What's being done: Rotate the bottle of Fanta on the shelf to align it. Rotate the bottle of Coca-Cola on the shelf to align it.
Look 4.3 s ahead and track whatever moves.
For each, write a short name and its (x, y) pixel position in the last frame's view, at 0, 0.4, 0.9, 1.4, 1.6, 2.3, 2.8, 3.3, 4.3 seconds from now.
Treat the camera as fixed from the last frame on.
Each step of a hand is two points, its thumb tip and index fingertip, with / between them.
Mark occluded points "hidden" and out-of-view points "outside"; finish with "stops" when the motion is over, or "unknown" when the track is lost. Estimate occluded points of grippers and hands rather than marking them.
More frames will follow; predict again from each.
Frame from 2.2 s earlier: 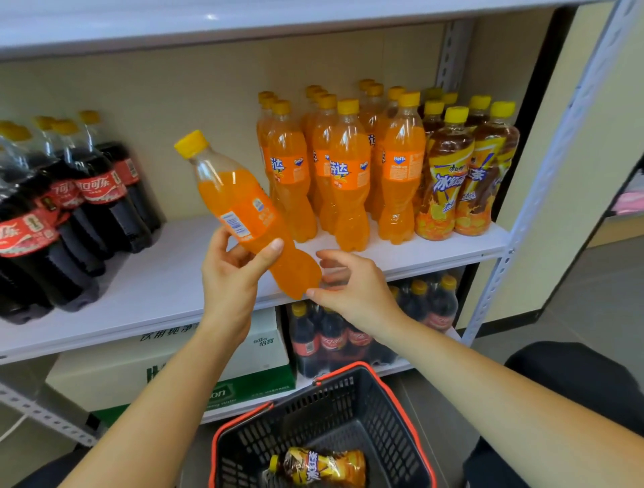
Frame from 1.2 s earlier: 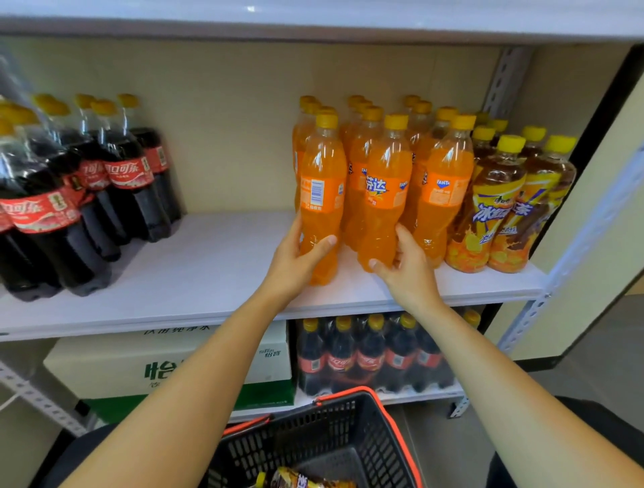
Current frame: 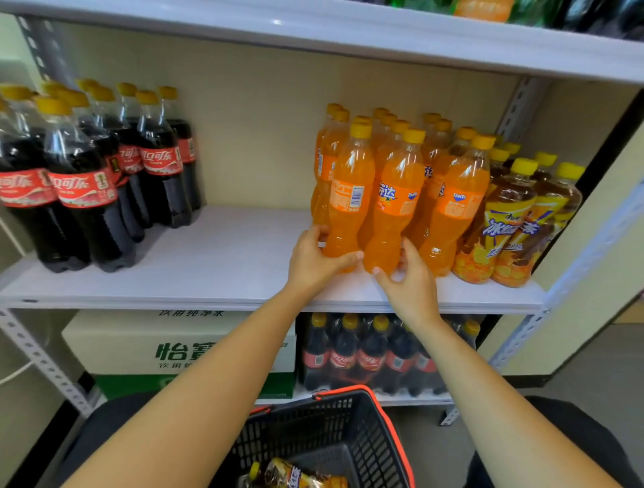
Coca-Cola bottle: (163, 164) (163, 164) (161, 164) (175, 177) (200, 195) (262, 326) (287, 338) (280, 347) (281, 364)
left hand: (361, 249)/(331, 227) (201, 236)/(189, 220) (113, 238)/(80, 227) (108, 242)/(77, 229) (111, 252)/(82, 235) (254, 297)/(262, 261) (270, 294)/(284, 279) (275, 295)/(279, 275) (282, 300)/(276, 287)
right hand: (372, 267)/(396, 235) (288, 287)/(285, 270) (163, 210)/(184, 185) (172, 215)/(181, 204) (191, 234)/(197, 223) (272, 364)/(264, 341) (288, 360)/(285, 348) (280, 365)/(285, 347) (270, 378)/(281, 329)

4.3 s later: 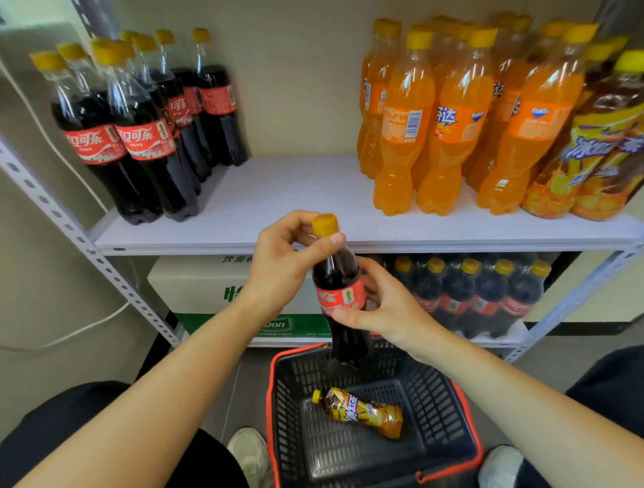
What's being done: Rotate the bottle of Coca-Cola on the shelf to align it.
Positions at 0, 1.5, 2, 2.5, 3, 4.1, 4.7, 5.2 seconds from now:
Coca-Cola bottle: (342, 295) (385, 240) (439, 222) (436, 207) (364, 175) (345, 101) stops
left hand: (338, 236)/(332, 224) (362, 278)/(361, 229) (387, 291)/(384, 240) (383, 283)/(382, 255) (361, 240)/(356, 218) (351, 147)/(333, 127) (277, 225)/(265, 213) (257, 235)/(251, 218)
right hand: (330, 310)/(337, 268) (377, 252)/(378, 223) (449, 201)/(426, 199) (425, 210)/(439, 174) (379, 218)/(383, 169) (378, 240)/(378, 223) (339, 225)/(336, 206) (241, 173)/(248, 149)

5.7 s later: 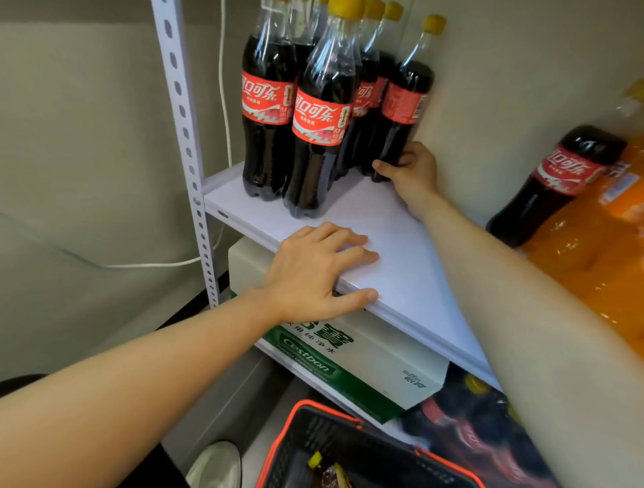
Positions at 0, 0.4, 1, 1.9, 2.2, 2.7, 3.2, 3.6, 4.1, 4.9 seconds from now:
Coca-Cola bottle: (402, 106) (439, 145) (623, 372) (538, 449) (542, 453) (551, 478) outside outside outside outside
left hand: (374, 286)/(371, 253) (374, 287)/(372, 254) (484, 307)/(482, 284) (513, 377)/(486, 349) (491, 364)/(465, 328) (490, 364)/(484, 330) (521, 430)/(523, 364) (538, 450)/(546, 397) (513, 411)/(539, 397) (494, 382)/(516, 340)
right hand: (374, 166)/(394, 155) (394, 210)/(419, 185) (480, 419)/(508, 370) (491, 470)/(480, 424) (458, 484)/(445, 428) (456, 473)/(454, 414) (447, 483)/(474, 412) (443, 485)/(477, 413) (442, 482)/(476, 411) outside/(459, 424)

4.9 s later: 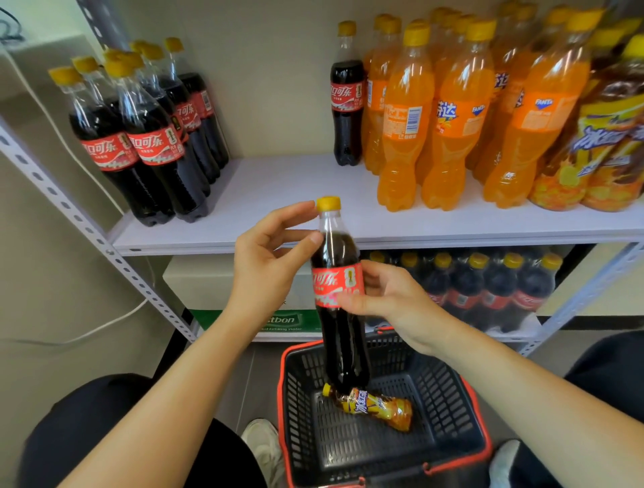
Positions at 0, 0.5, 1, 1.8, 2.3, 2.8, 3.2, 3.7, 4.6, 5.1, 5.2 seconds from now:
Coca-Cola bottle: (339, 292) (326, 263) (324, 264) (321, 250) (303, 231) (292, 140) (331, 114) (350, 107) stops
Coca-Cola bottle: (158, 146) (158, 146) (158, 146) (158, 146) (158, 146) (158, 146) (158, 146) (158, 146) (161, 148) (288, 169) (325, 196)
left hand: (317, 235)/(313, 207) (327, 286)/(330, 253) (334, 326)/(331, 268) (336, 309)/(311, 249) (323, 275)/(298, 235) (313, 187)/(287, 164) (344, 154)/(317, 135) (355, 158)/(334, 136) (202, 189)/(161, 185) (303, 238)/(280, 216) (333, 267)/(312, 240)
right hand: (338, 300)/(334, 275) (335, 220)/(315, 236) (344, 207)/(319, 231) (325, 241)/(322, 227) (321, 255)/(317, 206) (349, 267)/(345, 223) (352, 271)/(345, 221) (355, 270)/(345, 220) (339, 246)/(342, 225) (340, 221)/(342, 192) (344, 228)/(342, 194)

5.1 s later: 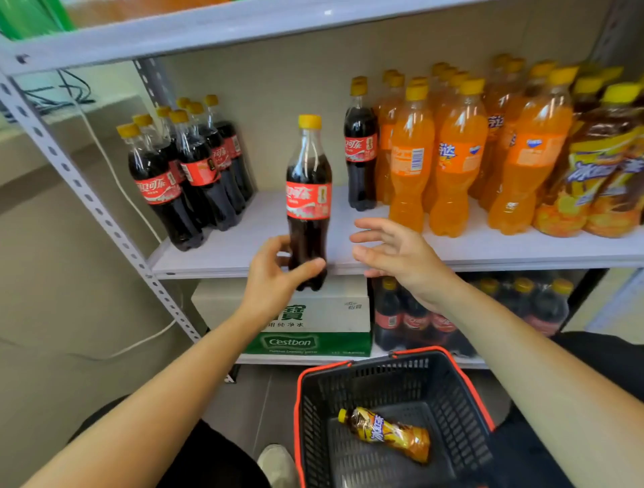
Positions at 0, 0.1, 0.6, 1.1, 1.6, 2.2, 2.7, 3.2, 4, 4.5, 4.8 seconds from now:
Coca-Cola bottle: (308, 203) (340, 226) (396, 284) (379, 312) (377, 308) (350, 290) (347, 280) (350, 281) (352, 277) (341, 267) (315, 273)
left hand: (321, 263)/(300, 243) (347, 289)/(329, 265) (370, 269)/(366, 244) (368, 254)/(364, 231) (346, 248)/(351, 218) (329, 225)/(332, 231) (346, 251)/(338, 215) (361, 278)/(341, 210) (358, 255)/(336, 224) (319, 295)/(321, 265) (305, 331)/(301, 278)
right hand: (353, 248)/(356, 222) (357, 254)/(355, 224) (385, 308)/(382, 268) (365, 334)/(367, 293) (368, 319)/(369, 285) (353, 335)/(350, 307) (351, 322)/(341, 303) (352, 319)/(344, 295) (350, 320)/(346, 283) (333, 282)/(324, 282) (316, 267)/(303, 274)

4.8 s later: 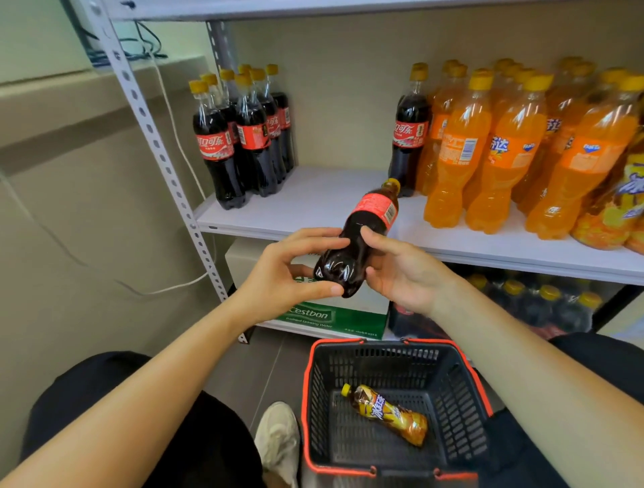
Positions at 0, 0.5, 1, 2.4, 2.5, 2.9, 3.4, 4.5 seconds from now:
Coca-Cola bottle: (359, 237) (333, 250) (332, 250) (383, 157) (392, 154) (409, 148) stops
left hand: (341, 289)/(344, 241) (318, 264)/(318, 232) (315, 261)/(316, 229) (388, 202)/(375, 181) (397, 196)/(379, 174) (415, 185)/(393, 163) (380, 209)/(374, 194) (289, 227)/(277, 215)
right hand: (359, 233)/(343, 240) (341, 232)/(323, 242) (340, 232)/(323, 241) (406, 268)/(409, 234) (407, 271)/(409, 233) (411, 271)/(411, 235) (406, 262)/(409, 235) (255, 170)/(267, 159)

